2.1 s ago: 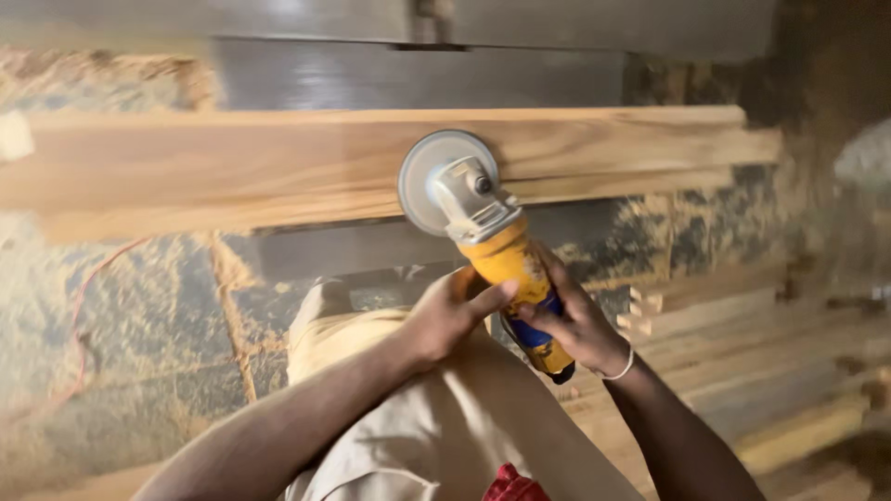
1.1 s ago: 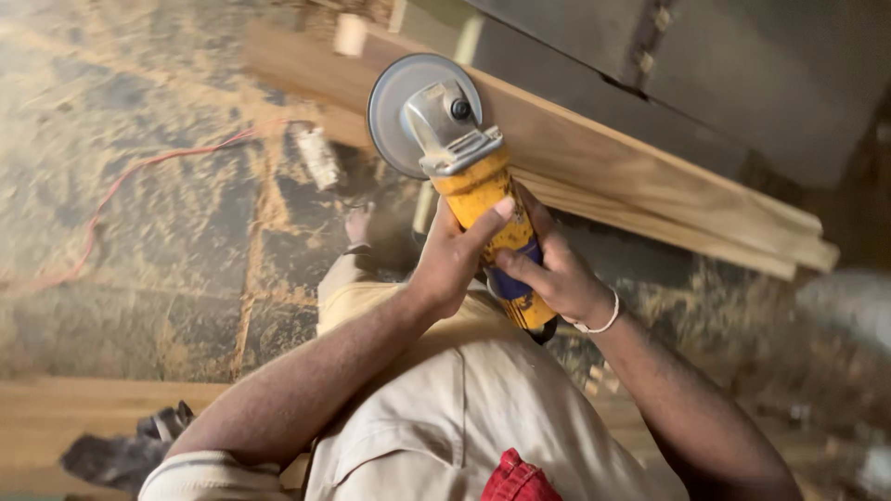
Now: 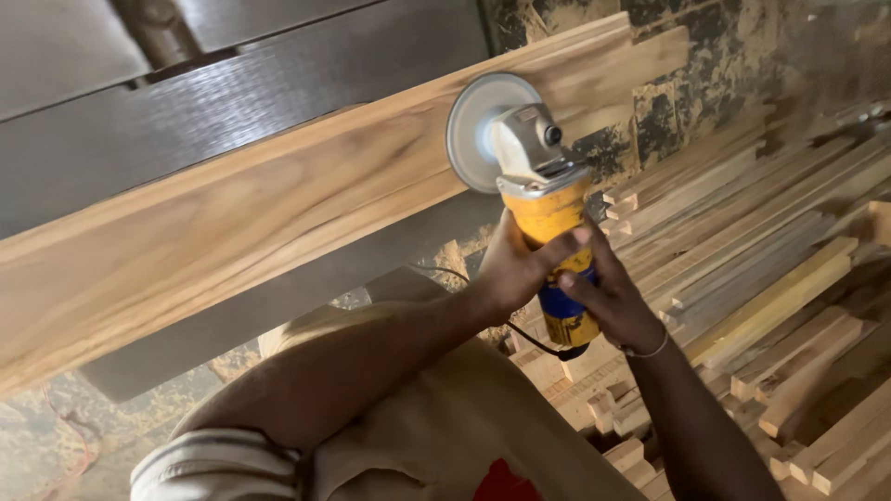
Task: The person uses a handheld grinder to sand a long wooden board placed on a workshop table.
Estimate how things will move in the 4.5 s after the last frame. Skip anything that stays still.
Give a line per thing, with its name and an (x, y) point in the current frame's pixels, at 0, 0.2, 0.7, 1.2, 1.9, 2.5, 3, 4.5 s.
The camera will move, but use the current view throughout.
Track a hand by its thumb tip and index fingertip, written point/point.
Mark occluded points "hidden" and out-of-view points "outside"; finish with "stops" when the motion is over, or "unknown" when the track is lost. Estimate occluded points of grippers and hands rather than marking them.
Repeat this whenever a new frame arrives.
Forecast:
yellow angle grinder: (543, 209) (606, 182) (685, 155) (686, 137) (628, 161) (467, 226) (301, 300) outside
left hand: (584, 233)/(561, 205) (651, 207)/(622, 184) (715, 178)/(694, 171) (704, 159)/(668, 139) (650, 189)/(615, 167) (503, 250)/(474, 220) (341, 321)/(324, 282) outside
right hand: (563, 277)/(571, 209) (615, 248)/(620, 193) (687, 217)/(682, 175) (679, 210)/(692, 153) (638, 234)/(651, 173) (489, 314)/(515, 230) (349, 388)/(358, 292) outside

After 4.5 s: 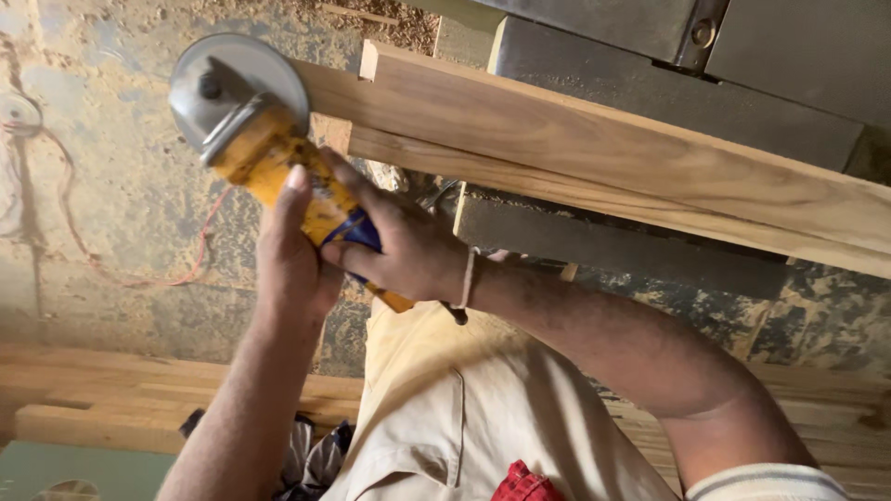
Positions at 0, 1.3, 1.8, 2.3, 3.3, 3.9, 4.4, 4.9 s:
yellow angle grinder: (271, 156) outside outside (705, 254) (520, 191) (745, 264) (880, 305) outside
left hand: (295, 179)/(311, 158) outside/(882, 315) (694, 243)/(717, 164) (694, 307)/(653, 267) (550, 214)/(535, 184) (787, 292)/(756, 258) outside/(877, 300) outside
right hand: (332, 259)/(333, 152) (874, 366)/(889, 322) outside (720, 320)/(730, 260) (550, 273)/(563, 195) (747, 331)/(773, 274) (874, 365)/(878, 318) outside

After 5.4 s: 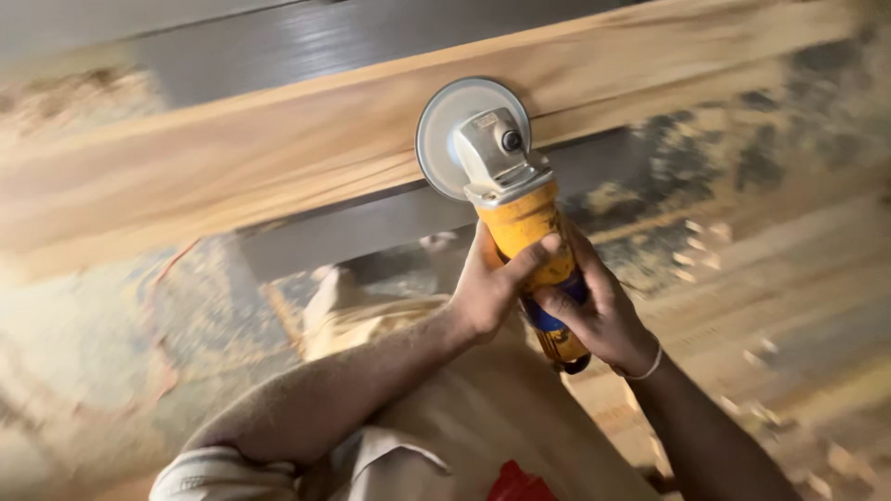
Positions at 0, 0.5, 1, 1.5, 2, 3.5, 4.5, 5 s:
yellow angle grinder: (515, 217) outside (2, 362) (106, 364) (253, 317) (361, 273) (834, 157) (589, 217)
left hand: (548, 241)/(533, 202) (2, 378)/(46, 325) (56, 391)/(97, 343) (140, 386)/(157, 345) (288, 338)/(289, 296) (402, 292)/(392, 260) (878, 181)/(823, 154) (634, 244)/(615, 219)
right hand: (545, 292)/(562, 220) (99, 403)/(82, 337) (119, 452)/(37, 338) (180, 441)/(120, 331) (298, 401)/(265, 297) (417, 352)/(394, 245) (819, 233)/(864, 152) (622, 301)/(636, 215)

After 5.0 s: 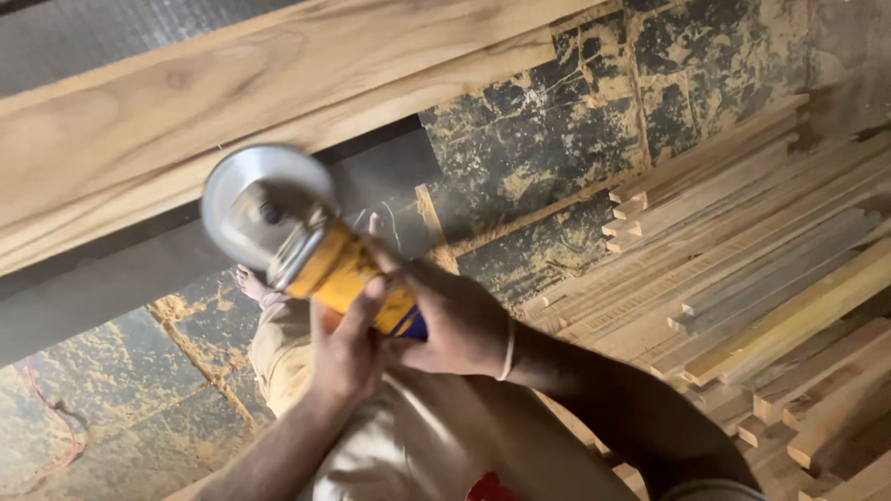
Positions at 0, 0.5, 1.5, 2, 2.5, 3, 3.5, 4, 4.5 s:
yellow angle grinder: (329, 264) (591, 170) (194, 331) outside outside (181, 325) (380, 254) outside outside
left hand: (381, 290)/(376, 256) (624, 201)/(601, 161) (245, 351)/(242, 311) outside outside (217, 358)/(207, 302) (402, 287)/(381, 240) outside outside
right hand: (391, 352)/(385, 253) (590, 260)/(610, 179) (253, 415)/(212, 303) outside outside (232, 420)/(178, 326) (395, 342)/(400, 245) outside outside

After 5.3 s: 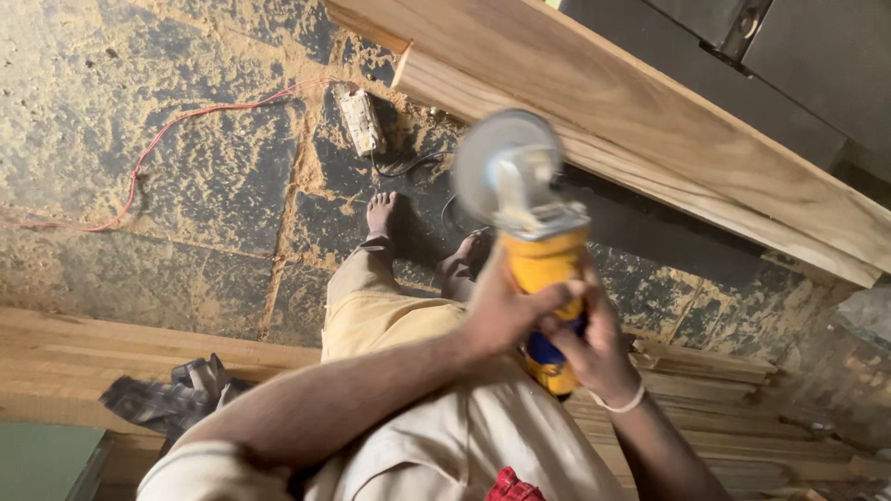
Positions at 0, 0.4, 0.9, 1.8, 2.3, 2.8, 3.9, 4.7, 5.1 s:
yellow angle grinder: (543, 255) (337, 182) (478, 209) (760, 325) (852, 357) (835, 354) (353, 200) (486, 211) (596, 261)
left hand: (569, 288)/(547, 239) (389, 224)/(381, 183) (517, 249)/(501, 210) (789, 361)/(755, 321) (873, 389)/(852, 359) (863, 387)/(840, 360) (409, 237)/(408, 197) (524, 250)/(512, 213) (628, 296)/(615, 259)
right hand: (542, 316)/(563, 250) (380, 278)/(396, 167) (489, 295)/(527, 203) (754, 375)/(768, 344) (843, 396)/(859, 364) (822, 392)/(843, 358) (397, 292)/(415, 179) (491, 311)/(542, 203) (582, 342)/(647, 255)

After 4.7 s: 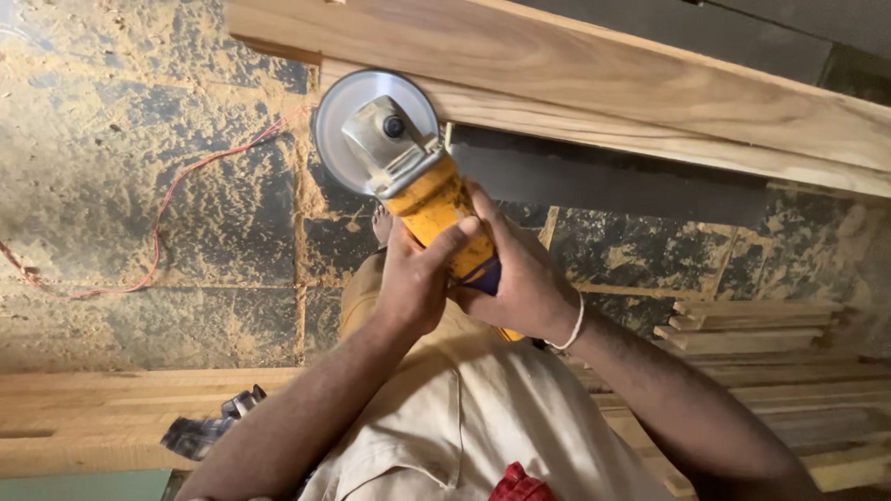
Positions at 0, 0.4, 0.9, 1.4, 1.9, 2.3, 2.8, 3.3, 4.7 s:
yellow angle grinder: (425, 195) (555, 223) (721, 253) (758, 262) (493, 224) (291, 189) (509, 207) (753, 253) (827, 263)
left hand: (467, 226)/(454, 192) (594, 251)/(577, 218) (761, 282)/(731, 246) (787, 290)/(750, 252) (532, 250)/(509, 214) (340, 215)/(339, 181) (546, 240)/(528, 211) (788, 283)/(761, 251) (866, 295)/(850, 268)
right hand: (453, 292)/(473, 175) (558, 307)/(603, 206) (703, 327)/(763, 247) (731, 326)/(783, 263) (508, 313)/(536, 204) (365, 286)/(345, 158) (521, 302)/(560, 195) (730, 324)/(791, 252) (800, 329)/(846, 274)

